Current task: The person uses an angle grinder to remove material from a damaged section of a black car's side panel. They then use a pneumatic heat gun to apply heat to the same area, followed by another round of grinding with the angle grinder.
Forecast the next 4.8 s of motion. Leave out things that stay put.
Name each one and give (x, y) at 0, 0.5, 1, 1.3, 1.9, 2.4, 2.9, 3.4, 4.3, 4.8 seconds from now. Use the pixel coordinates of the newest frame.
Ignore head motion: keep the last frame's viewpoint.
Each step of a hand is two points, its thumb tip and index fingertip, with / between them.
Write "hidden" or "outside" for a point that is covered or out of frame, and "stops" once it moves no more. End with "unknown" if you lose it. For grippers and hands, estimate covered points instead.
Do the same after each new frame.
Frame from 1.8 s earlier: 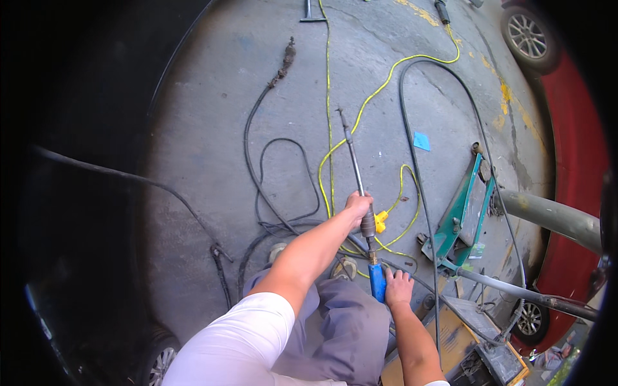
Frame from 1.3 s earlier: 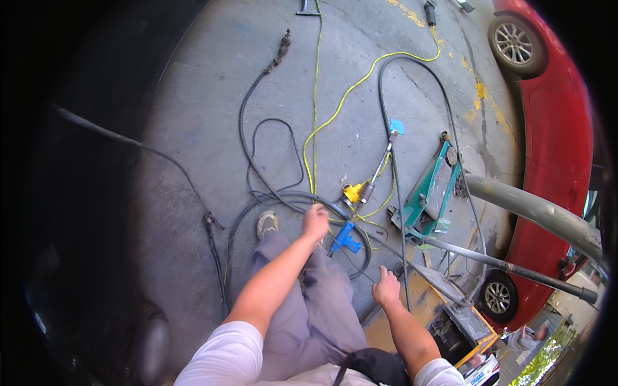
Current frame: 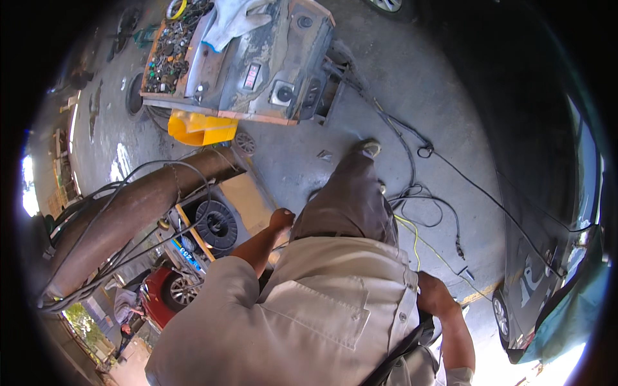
red and gray angle grinder: (213, 294) (213, 294) (213, 294) (213, 294) (267, 350) outside (547, 319) (554, 260) (558, 234) (557, 231)
left hand: (293, 217)/(291, 220) (326, 122)/(326, 123) (423, 146)/(421, 143) (433, 193)/(433, 189) (445, 208)/(448, 201) (425, 352)/(420, 342) (525, 304)/(529, 284) (526, 247)/(517, 244) (530, 239)/(532, 229) (528, 234)/(531, 222)
right hand: (411, 290)/(409, 276) (281, 314)/(280, 311) (261, 230)/(259, 226) (221, 286)/(216, 282) (251, 300)/(248, 291) outside (546, 322)/(550, 305) (552, 250)/(551, 248) (553, 226)/(552, 223) (553, 223)/(551, 218)

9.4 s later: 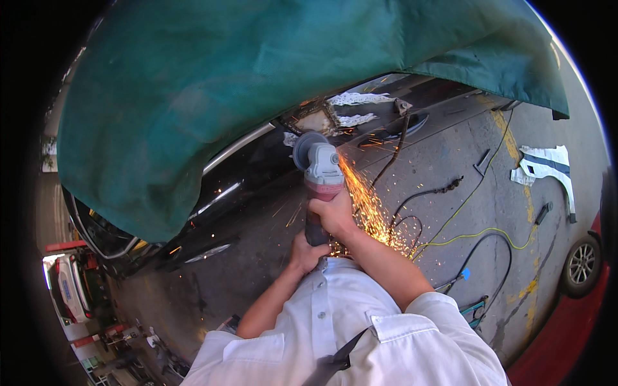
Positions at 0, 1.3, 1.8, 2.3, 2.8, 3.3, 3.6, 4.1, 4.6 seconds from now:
red and gray angle grinder: (323, 190) (327, 177) (324, 187) (324, 186) (335, 200) (339, 190) (336, 192) (326, 185) (325, 182)
left hand: (327, 247)/(324, 236) (334, 241)/(332, 231) (331, 245)/(329, 234) (331, 244)/(328, 232) (337, 258)/(339, 246) (345, 248)/(347, 240) (343, 250)/(346, 241) (338, 247)/(339, 236) (333, 246)/(336, 234)
right hand: (309, 205)/(314, 197) (312, 194)/(317, 189) (311, 201)/(316, 193) (312, 199)/(316, 192) (322, 209)/(331, 200) (323, 200)/(339, 189) (319, 201)/(334, 190) (312, 196)/(324, 186) (308, 193)/(316, 191)

